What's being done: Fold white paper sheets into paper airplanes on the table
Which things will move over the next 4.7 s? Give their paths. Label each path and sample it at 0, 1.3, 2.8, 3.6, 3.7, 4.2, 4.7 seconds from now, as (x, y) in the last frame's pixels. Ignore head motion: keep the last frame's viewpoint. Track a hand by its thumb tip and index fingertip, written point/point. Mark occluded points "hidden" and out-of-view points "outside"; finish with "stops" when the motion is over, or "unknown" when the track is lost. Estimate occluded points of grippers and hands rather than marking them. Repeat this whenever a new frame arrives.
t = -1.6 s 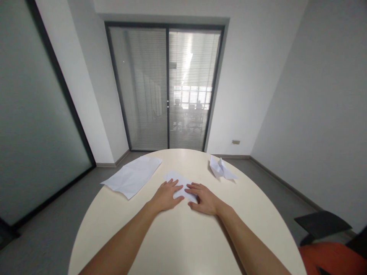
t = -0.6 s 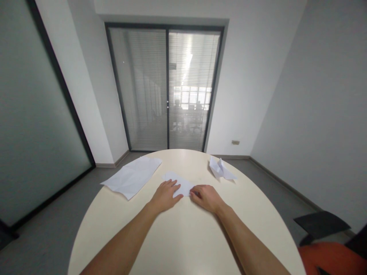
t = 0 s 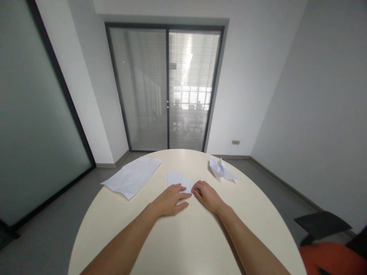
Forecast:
folded white paper sheet: (182, 184) (183, 186) (194, 190) (194, 190) (194, 190) (193, 189) (190, 188)
left hand: (187, 204)/(192, 196) (188, 202)/(192, 192) (183, 209)/(189, 199) (182, 203)/(185, 199) (183, 201)/(186, 199) (181, 195)/(183, 195) (175, 190)/(177, 192)
right hand: (194, 190)/(193, 193) (194, 189)/(195, 192) (206, 186)/(203, 185) (206, 186)/(203, 185) (206, 186)/(203, 186) (201, 187)/(202, 184) (199, 188)/(200, 182)

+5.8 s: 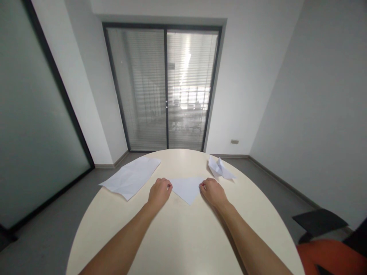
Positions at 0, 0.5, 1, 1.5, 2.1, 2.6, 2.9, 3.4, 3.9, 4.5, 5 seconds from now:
folded white paper sheet: (187, 189) (186, 190) (185, 190) (185, 191) (185, 192) (185, 192) (185, 193) (186, 195) (187, 198) (186, 193) (185, 192)
left hand: (171, 186)/(172, 188) (170, 186)/(169, 187) (169, 186)/(170, 186) (169, 186)/(170, 179) (168, 188)/(172, 177) (168, 188)/(173, 178) (168, 188)/(174, 177) (168, 189)/(175, 185) (170, 191)/(177, 193) (181, 193)/(179, 188) (186, 201)/(184, 188)
right hand: (203, 185)/(201, 188) (200, 188)/(199, 187) (201, 188)/(199, 188) (202, 188)/(199, 184) (202, 189)/(198, 185) (202, 190)/(197, 182) (204, 191)/(195, 182) (204, 191)/(195, 185) (205, 194)/(195, 193) (204, 188)/(195, 188) (193, 187)/(191, 186)

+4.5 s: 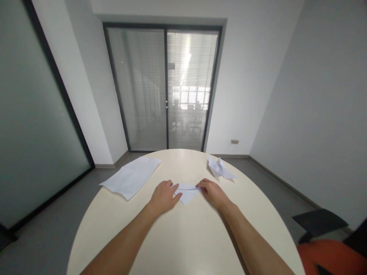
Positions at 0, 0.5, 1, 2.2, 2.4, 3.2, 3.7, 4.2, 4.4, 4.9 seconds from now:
folded white paper sheet: (186, 192) (185, 192) (186, 194) (184, 191) (183, 192) (185, 190) (185, 190) (185, 190) (184, 183) (179, 180)
left hand: (181, 193)/(179, 188) (186, 201)/(184, 188) (188, 203)/(185, 187) (184, 198)/(181, 185) (184, 198)/(181, 186) (184, 197)/(184, 187) (184, 197)/(183, 187) (183, 196)/(183, 185) (181, 191)/(181, 180) (178, 180)/(177, 177)
right hand: (204, 188)/(195, 188) (193, 187)/(191, 186) (191, 192)/(194, 181) (191, 195)/(187, 190) (191, 196)/(187, 190) (193, 193)/(188, 184) (194, 191)/(195, 190) (192, 192)/(194, 190) (191, 187)/(194, 186) (190, 189)/(189, 191)

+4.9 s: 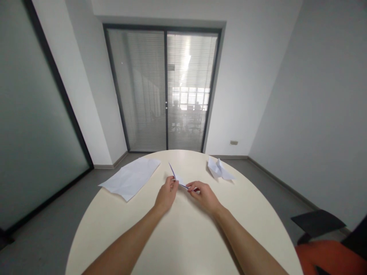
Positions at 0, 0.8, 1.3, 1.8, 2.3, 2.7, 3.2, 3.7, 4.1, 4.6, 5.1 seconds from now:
folded white paper sheet: (179, 181) (177, 182) (182, 180) (189, 186) (188, 184) (185, 184) (186, 183) (183, 182) (184, 186) (184, 191) (184, 196)
left hand: (177, 181)/(177, 178) (175, 182)/(174, 179) (176, 184)/(176, 177) (177, 184)/(181, 180) (175, 182)/(178, 178) (175, 182)/(175, 177) (175, 182)/(176, 179) (175, 184)/(177, 179) (179, 192)/(184, 191) (184, 199)/(183, 195) (186, 205)/(185, 195)
right hand: (190, 190)/(188, 192) (186, 194)/(179, 189) (191, 187)/(186, 182) (198, 180)/(197, 173) (200, 180)/(194, 176) (191, 191)/(193, 172) (190, 193)/(189, 174) (193, 186)/(188, 185) (191, 195)/(186, 196) (189, 196)/(186, 194) (189, 201)/(184, 187)

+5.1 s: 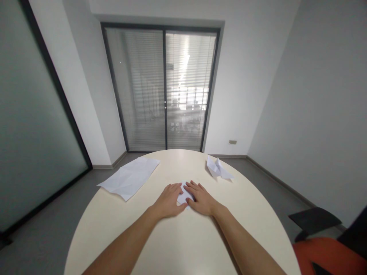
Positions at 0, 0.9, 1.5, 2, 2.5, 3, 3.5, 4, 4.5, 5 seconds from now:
left hand: (185, 204)/(184, 195) (183, 198)/(187, 189) (179, 194)/(186, 188) (188, 206)/(188, 193) (191, 206)/(189, 192) (188, 201)/(189, 192) (188, 203)/(189, 191) (186, 200)/(188, 188) (188, 200)/(188, 186) (185, 200)/(187, 185)

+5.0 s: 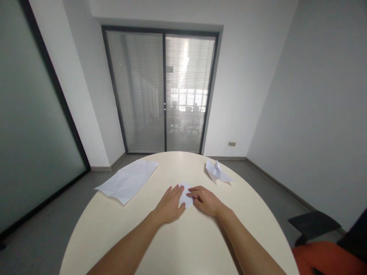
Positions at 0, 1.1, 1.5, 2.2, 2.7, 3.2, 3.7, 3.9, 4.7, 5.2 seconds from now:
left hand: (184, 204)/(185, 188) (181, 198)/(184, 195) (180, 195)/(183, 194) (176, 193)/(176, 196) (173, 193)/(172, 194) (174, 197)/(183, 195) (178, 198)/(183, 194) (178, 200)/(185, 196) (178, 200)/(181, 196) (178, 197)/(182, 190)
right hand: (195, 199)/(186, 195) (188, 194)/(188, 201) (190, 192)/(190, 198) (193, 189)/(190, 192) (192, 194)/(185, 189) (190, 196)/(184, 196) (181, 203)/(182, 189) (182, 204)/(183, 188) (192, 192)/(191, 192) (190, 189)/(190, 190)

